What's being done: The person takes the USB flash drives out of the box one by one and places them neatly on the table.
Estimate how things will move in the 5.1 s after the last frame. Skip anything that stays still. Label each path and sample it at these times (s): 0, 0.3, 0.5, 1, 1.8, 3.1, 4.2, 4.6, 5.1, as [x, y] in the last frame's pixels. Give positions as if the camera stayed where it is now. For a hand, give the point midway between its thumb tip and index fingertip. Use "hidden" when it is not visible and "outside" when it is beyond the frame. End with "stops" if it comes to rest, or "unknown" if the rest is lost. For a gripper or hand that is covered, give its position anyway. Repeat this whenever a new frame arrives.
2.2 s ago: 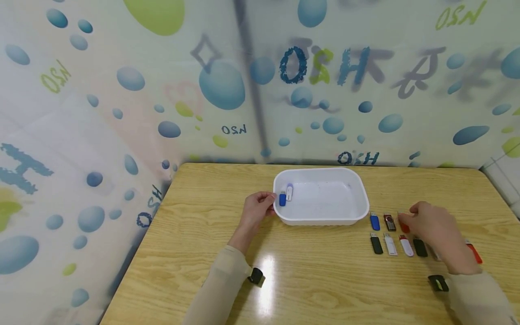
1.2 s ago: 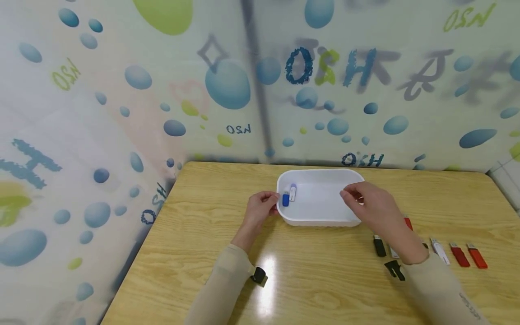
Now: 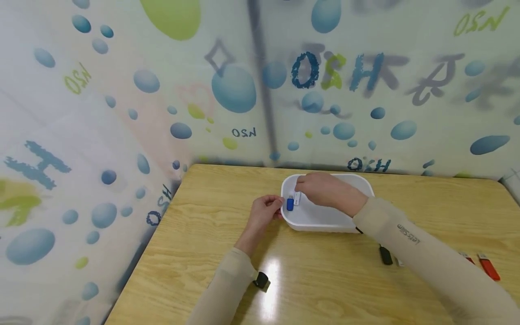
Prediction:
white and purple USB flash drive: [297, 199] [297, 199] [297, 199] [298, 199] [300, 202] [326, 192] [379, 188] [403, 189] [419, 196]
right hand: [297, 192] [294, 197] [295, 198] [297, 200] [297, 204] [323, 195] [373, 193] [396, 194] [413, 202]

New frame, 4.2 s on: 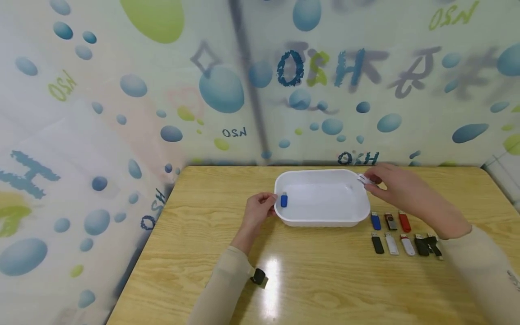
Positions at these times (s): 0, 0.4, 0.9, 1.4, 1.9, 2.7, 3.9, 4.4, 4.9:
white and purple USB flash drive: [366, 181] [389, 181] [405, 186] [417, 198] [421, 213] [421, 219] stops
right hand: [362, 185] [383, 186] [400, 192] [414, 203] [419, 215] [419, 222] [421, 219] [415, 197] [378, 188]

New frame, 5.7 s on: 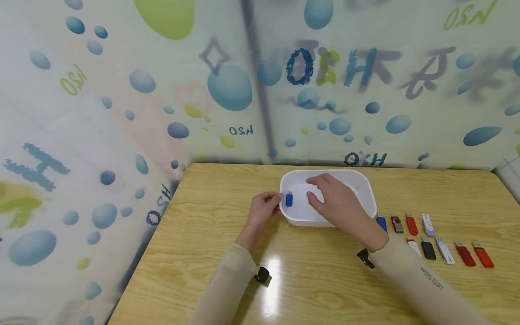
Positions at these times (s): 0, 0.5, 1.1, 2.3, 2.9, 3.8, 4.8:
small blue USB flash drive: [289, 199] [289, 199] [288, 197] [290, 195] [297, 193] [322, 188] [391, 189]
right hand: [304, 189] [289, 194] [287, 201] [288, 198] [295, 197] [315, 191] [384, 193]

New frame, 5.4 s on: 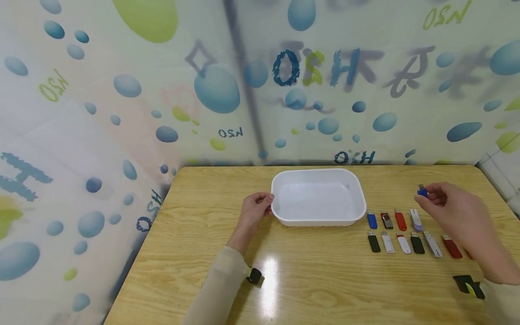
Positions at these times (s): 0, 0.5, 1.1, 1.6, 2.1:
small blue USB flash drive: [423, 191] [441, 201] [437, 212] [433, 214] hidden
right hand: [418, 197] [438, 207] [437, 215] [434, 219] unknown

